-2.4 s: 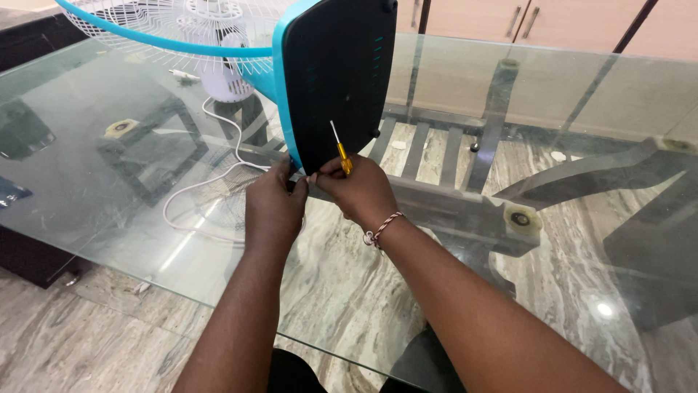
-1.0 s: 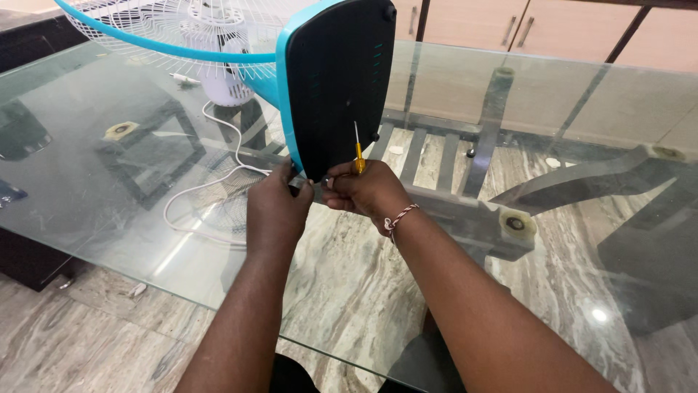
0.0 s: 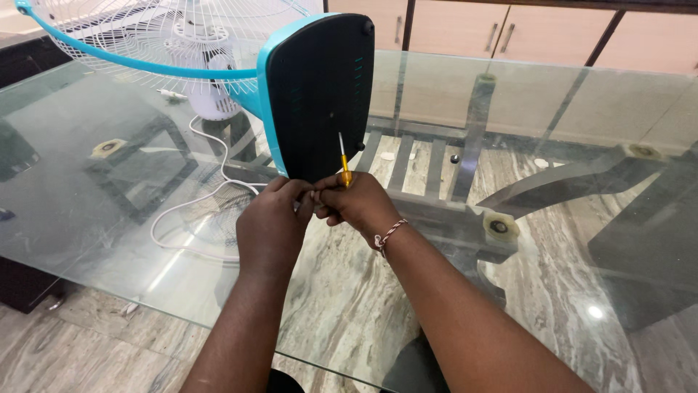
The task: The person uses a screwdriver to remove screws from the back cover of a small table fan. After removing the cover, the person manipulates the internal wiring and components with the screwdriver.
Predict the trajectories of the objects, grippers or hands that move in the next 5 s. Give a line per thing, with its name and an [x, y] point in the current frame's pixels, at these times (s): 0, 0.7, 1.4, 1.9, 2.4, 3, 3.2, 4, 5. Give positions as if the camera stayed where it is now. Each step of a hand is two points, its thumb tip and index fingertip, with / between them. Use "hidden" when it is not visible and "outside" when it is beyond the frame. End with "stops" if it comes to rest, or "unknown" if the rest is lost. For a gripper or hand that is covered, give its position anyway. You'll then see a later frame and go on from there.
yellow screwdriver: [345, 165] [351, 180] [331, 188] [362, 194] [463, 182] [485, 161] [485, 160] [496, 161] [441, 117]
left hand: [311, 197]/[308, 194] [326, 206]/[315, 201] [320, 203]/[320, 204] [356, 225]/[353, 214] [453, 203]/[450, 193] [467, 191]/[467, 173] [464, 195]/[465, 178] [463, 193]/[462, 183] [409, 156]/[397, 137]
right hand: [317, 191]/[316, 194] [330, 205]/[337, 203] [321, 207]/[333, 205] [357, 209]/[368, 208] [456, 193]/[466, 192] [476, 171]/[490, 171] [475, 168]/[489, 168] [485, 166]/[489, 179] [435, 117]/[438, 108]

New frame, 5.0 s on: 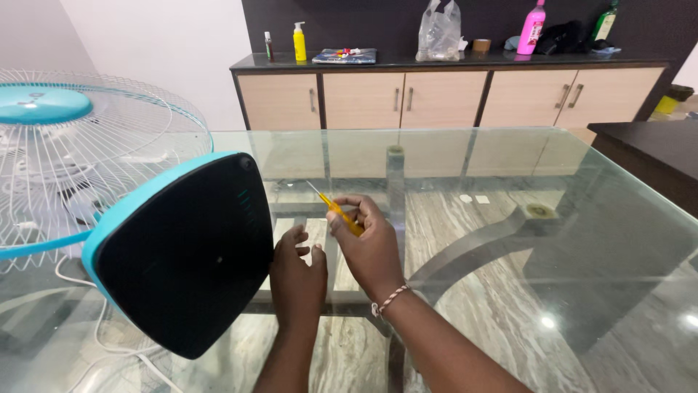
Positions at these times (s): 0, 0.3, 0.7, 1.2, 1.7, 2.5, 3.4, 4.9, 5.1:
blue and white table fan: [109, 218] [109, 218] [109, 218] [47, 198] outside outside outside outside outside
yellow screwdriver: [337, 211] [326, 214] [333, 224] [318, 218] [309, 233] [140, 241] [70, 281] [73, 268] [67, 276]
left hand: [318, 247]/[303, 229] [310, 238]/[307, 220] [317, 167]/[310, 148] [227, 189]/[226, 160] [176, 233]/[179, 179] [101, 242]/[84, 189] [80, 256]/[58, 198] [76, 257]/[55, 203] [73, 261]/[52, 205]
right hand: [329, 214]/[334, 201] [325, 216]/[325, 205] [317, 215]/[322, 204] [313, 220]/[317, 209] [301, 240]/[306, 222] [126, 255]/[121, 224] [61, 301]/[53, 261] [94, 262]/[84, 296] [87, 263]/[50, 286]

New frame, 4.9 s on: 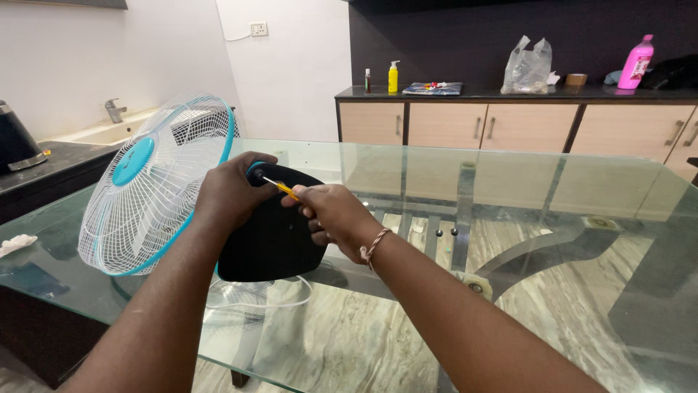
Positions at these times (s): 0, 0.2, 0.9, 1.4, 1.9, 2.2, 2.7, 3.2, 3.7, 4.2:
yellow screwdriver: [287, 190] [288, 191] [270, 181] [275, 188] [275, 189] [282, 201] [278, 199] [270, 189] [283, 193] [275, 192]
right hand: [298, 187]/[285, 207] [297, 186]/[280, 195] [292, 203]/[275, 182] [269, 196]/[264, 192] [277, 198]/[278, 195] [270, 197]/[264, 190] [276, 210]/[266, 185] [276, 196]/[268, 187] [279, 205]/[270, 179] [275, 192]/[271, 183]

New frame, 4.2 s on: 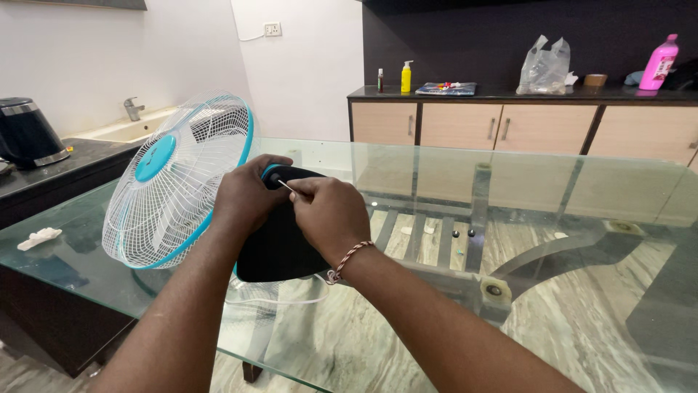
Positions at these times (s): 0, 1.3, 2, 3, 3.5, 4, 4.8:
yellow screwdriver: [293, 191] [301, 188] [284, 177] [284, 175] [302, 175] [286, 175] [279, 178]
left hand: [293, 194]/[285, 164] [291, 187]/[287, 161] [284, 186]/[285, 166] [284, 186]/[284, 163] [287, 180]/[286, 162] [287, 187]/[285, 164] [288, 190]/[285, 164]
right hand: [293, 191]/[290, 182] [280, 180]/[298, 182] [273, 187]/[283, 175] [276, 188]/[283, 177] [274, 180]/[289, 179] [276, 188]/[287, 173] [272, 186]/[288, 177]

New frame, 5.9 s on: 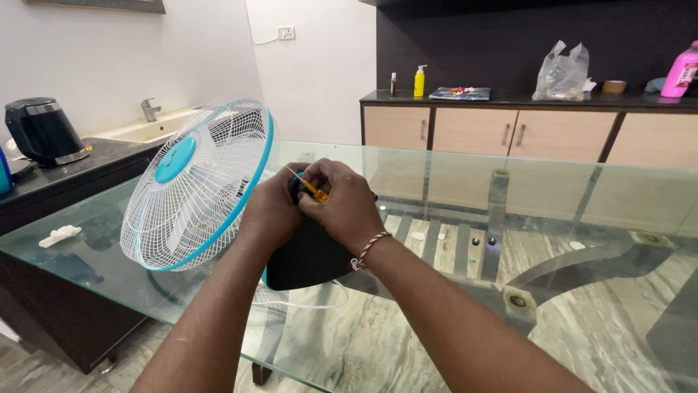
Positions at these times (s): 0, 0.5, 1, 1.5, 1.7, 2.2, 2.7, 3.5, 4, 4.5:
yellow screwdriver: [312, 189] [318, 195] [342, 186] [342, 208] [345, 206] [338, 203] [340, 204] [321, 192] [333, 209] [320, 177]
right hand: [301, 198]/[309, 182] [305, 198]/[312, 185] [332, 190]/[343, 182] [333, 212]/[326, 193] [338, 208]/[332, 194] [330, 206]/[323, 193] [334, 205]/[327, 193] [332, 199]/[317, 193] [328, 215]/[332, 200] [295, 187]/[313, 180]

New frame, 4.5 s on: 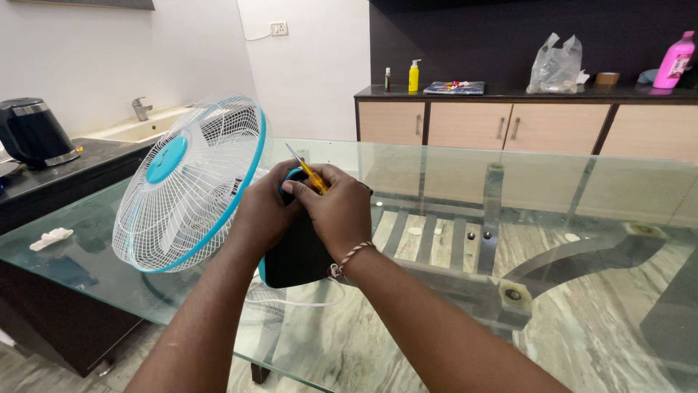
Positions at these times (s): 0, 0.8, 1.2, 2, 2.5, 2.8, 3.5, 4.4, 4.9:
blue and white table fan: [229, 199] [226, 201] [228, 200] [230, 199] [230, 199] [232, 199] [245, 195] [249, 189] [246, 190]
yellow screwdriver: [310, 174] [280, 181] [316, 179] [414, 248] [422, 245] [435, 240] [393, 218] [389, 216] [390, 208]
left hand: [304, 200]/[296, 163] [299, 198]/[296, 170] [308, 197]/[297, 161] [313, 200]/[300, 163] [313, 200]/[299, 165] [312, 198]/[298, 166] [352, 195]/[347, 194] [351, 206]/[343, 189] [350, 203]/[343, 192]
right hand: [285, 184]/[303, 177] [288, 195]/[291, 180] [298, 187]/[301, 178] [413, 257]/[418, 253] [418, 253]/[423, 252] [428, 245]/[436, 237] [391, 227]/[394, 218] [393, 219]/[390, 213] [397, 209]/[393, 207]

